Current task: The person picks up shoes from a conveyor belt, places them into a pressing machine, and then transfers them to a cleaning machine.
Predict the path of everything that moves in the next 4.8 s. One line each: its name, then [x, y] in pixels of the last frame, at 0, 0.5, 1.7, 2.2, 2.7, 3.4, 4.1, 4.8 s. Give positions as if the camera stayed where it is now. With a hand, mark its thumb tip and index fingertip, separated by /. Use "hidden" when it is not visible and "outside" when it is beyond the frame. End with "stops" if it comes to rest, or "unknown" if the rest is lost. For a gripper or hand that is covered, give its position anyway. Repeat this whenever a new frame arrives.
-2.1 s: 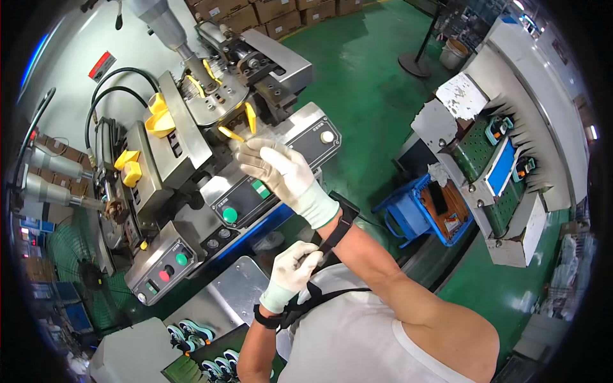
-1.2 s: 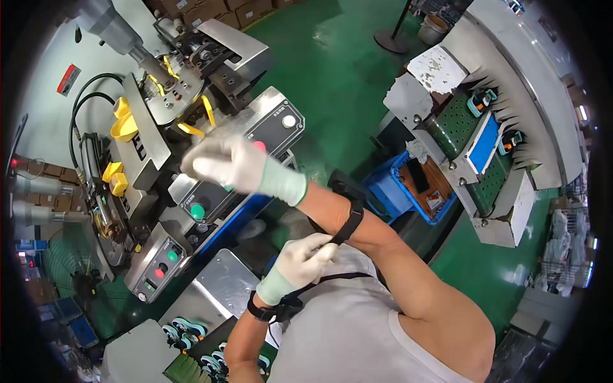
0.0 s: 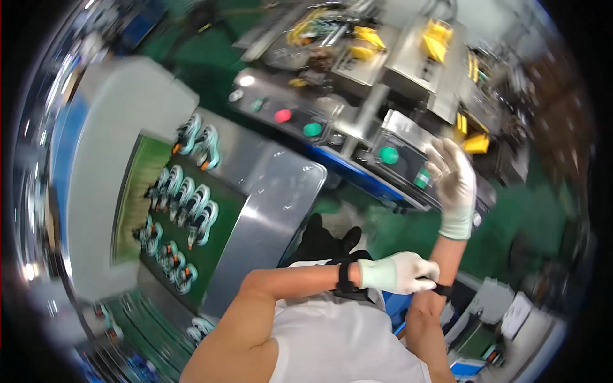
black and mint sneaker: hidden hidden [458, 76] [453, 103] [453, 97] [269, 189] stops
black and mint sneaker: [186, 278] [186, 278] [291, 154] [468, 210] [488, 170] [452, 97] [460, 86] [469, 74]
black and mint sneaker: [203, 224] [203, 224] [203, 224] [203, 224] [203, 224] [203, 224] [214, 220] [260, 158]
left hand: [430, 286]/[429, 280] [294, 207]/[299, 187] [304, 180]/[304, 162] [450, 103]/[443, 91] [435, 90]/[434, 92] [267, 205]/[259, 196] [226, 222]/[216, 214] [252, 153]/[266, 135]
right hand: [461, 152]/[445, 140] [318, 87]/[299, 80] [297, 184]/[306, 163] [463, 233]/[455, 217] [477, 192]/[475, 185] [445, 97]/[451, 103] [360, 184]/[368, 152] [290, 145]/[271, 154]

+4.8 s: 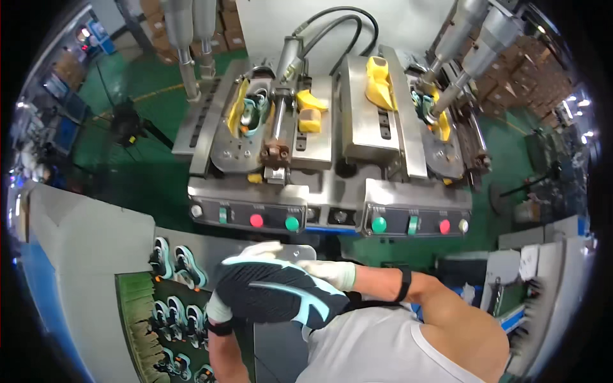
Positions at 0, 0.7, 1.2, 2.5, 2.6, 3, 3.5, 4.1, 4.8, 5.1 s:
black and mint sneaker: [272, 284] [272, 284] [272, 284] [272, 284] [271, 286] [281, 288] [442, 329] [497, 343] hidden hidden
black and mint sneaker: [254, 110] [249, 111] [214, 240] [261, 293] [263, 292] [255, 292] [423, 314] [511, 305] hidden hidden
black and mint sneaker: [278, 292] [382, 187] [247, 119] [233, 132] [233, 132] hidden hidden hidden hidden hidden
black and mint sneaker: [204, 374] [204, 374] [204, 374] [204, 374] [204, 374] [204, 374] [204, 374] [204, 374] [204, 374] outside
left hand: [264, 287]/[264, 259] [250, 104]/[235, 98] [213, 250]/[194, 242] [283, 296]/[259, 296] [284, 297]/[261, 296] [270, 300]/[262, 294] [397, 323]/[400, 310] [502, 308]/[512, 292] [219, 342]/[213, 341] [227, 381]/outside
right hand: [298, 266]/[278, 275] [395, 227]/[378, 201] [254, 110]/[250, 109] [298, 249]/[290, 219] [288, 285]/[291, 260] [290, 291]/[293, 283] [432, 333]/[430, 327] [495, 338]/[494, 349] [393, 291]/[397, 276] [390, 287]/[395, 273]

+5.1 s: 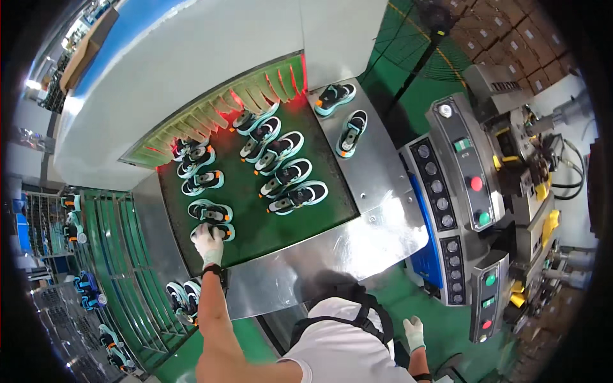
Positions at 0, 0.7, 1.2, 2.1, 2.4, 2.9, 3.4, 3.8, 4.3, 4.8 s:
black and mint sneaker: [539, 264] [539, 264] [539, 264] [539, 264] [539, 264] [519, 261] [522, 260] [489, 270] [375, 217] [389, 227]
black and mint sneaker: [214, 233] [384, 241] [488, 328] [499, 324] [495, 331] [489, 343] [496, 336] [521, 267] [520, 251] [539, 262]
left hand: [215, 229]/[206, 224] [388, 258]/[389, 251] [511, 291]/[525, 281] [500, 282]/[509, 271] [517, 284]/[526, 272] [522, 258]/[523, 249] [524, 253]/[521, 252] [476, 256]/[476, 254] [363, 235]/[360, 219] [379, 243]/[369, 221]
right hand: [404, 319]/[413, 315] [376, 277]/[393, 252] [479, 339]/[478, 324] [489, 336]/[489, 322] [485, 341]/[483, 326] [479, 344]/[478, 336] [483, 338]/[484, 333] [525, 267]/[522, 268] [519, 245]/[515, 246] [449, 272]/[473, 257]

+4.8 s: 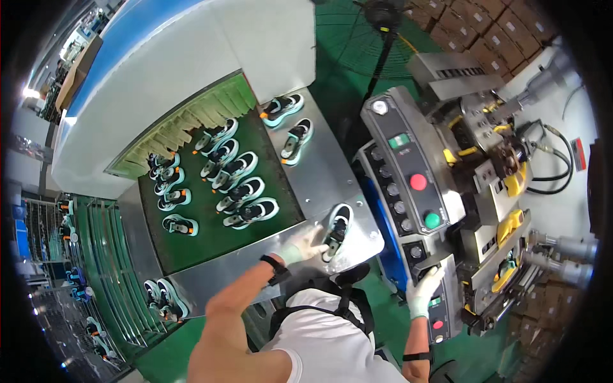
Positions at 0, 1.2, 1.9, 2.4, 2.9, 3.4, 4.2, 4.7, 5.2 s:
black and mint sneaker: [336, 233] [336, 233] [336, 233] [336, 233] [336, 233] [336, 233] [333, 225] [385, 310] outside
black and mint sneaker: hidden [497, 131] [469, 123] [485, 123] [311, 211] [304, 219] [301, 211] [383, 285] outside
black and mint sneaker: [252, 213] [402, 251] [436, 278] [472, 220] [469, 140] [468, 132] [465, 122] hidden hidden
left hand: [325, 248]/[317, 227] [388, 219]/[399, 193] [455, 128]/[451, 112] [452, 123]/[450, 101] [306, 224]/[294, 208] [309, 234]/[295, 223] [305, 231]/[295, 216] [360, 288]/[361, 278] outside
right hand: [412, 280]/[438, 264] [433, 284]/[418, 247] [462, 305]/[459, 278] [479, 238]/[477, 225] [465, 131]/[467, 134] [463, 119]/[459, 122] [328, 227]/[344, 225] [379, 309]/[381, 307] outside

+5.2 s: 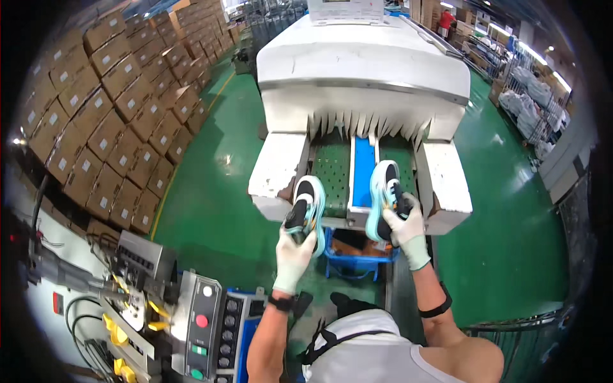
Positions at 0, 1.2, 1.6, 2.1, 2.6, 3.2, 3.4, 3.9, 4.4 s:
black and mint sneaker: [387, 201] hidden hidden [392, 139] [392, 139] hidden hidden hidden hidden
black and mint sneaker: [306, 214] hidden hidden [332, 129] stops
black and mint sneaker: [122, 273] [122, 273] [122, 273] [122, 273] [122, 273] [122, 273] [122, 273] [122, 273] [154, 275]
black and mint sneaker: outside outside outside outside [200, 287] [189, 274] [191, 286] [194, 282] [206, 277]
left hand: [311, 234]/[297, 218] outside outside outside [146, 324]/[135, 317] [70, 329]/[72, 259] [100, 380]/[81, 303] [147, 306]/[138, 299] [154, 278]/[148, 282]
right hand: [385, 212]/[403, 195] [286, 311]/[284, 311] [276, 371]/[270, 369] outside [205, 290]/[202, 284] [190, 271]/[188, 269] [194, 286]/[193, 281] [198, 284]/[199, 282] [215, 288]/[211, 278]

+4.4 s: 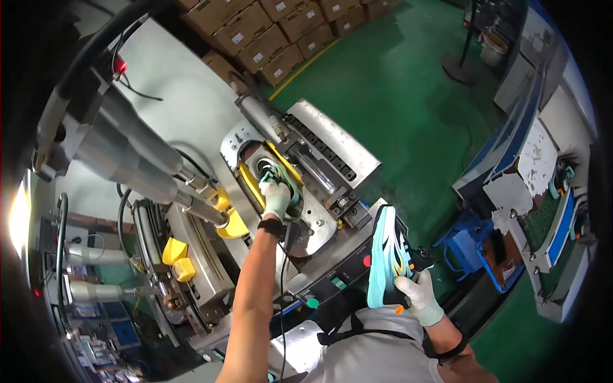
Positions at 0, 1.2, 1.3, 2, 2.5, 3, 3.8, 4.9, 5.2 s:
black and mint sneaker: [282, 184] [297, 350] [301, 353] [306, 358] stops
black and mint sneaker: hidden hidden hidden hidden [165, 296] [165, 296] [188, 272] [309, 371] [301, 374]
black and mint sneaker: [391, 259] [283, 155] [272, 174] [269, 161] [269, 161] [269, 161] [269, 161] hidden hidden
black and mint sneaker: outside outside outside outside outside [246, 334] [256, 311] [200, 246] [183, 298]
left hand: [277, 184]/[264, 183] [318, 352]/[309, 353] [318, 350]/[310, 353] outside outside [209, 344]/[196, 337] [186, 265]/[178, 267] [331, 365]/[318, 371] [318, 366]/[313, 371]
right hand: [396, 279]/[393, 259] [273, 184]/[270, 170] [265, 196]/[259, 175] [346, 325]/[335, 306] outside [276, 344]/[255, 319] [275, 327]/[265, 300] [200, 254]/[205, 240] [173, 296]/[179, 290]

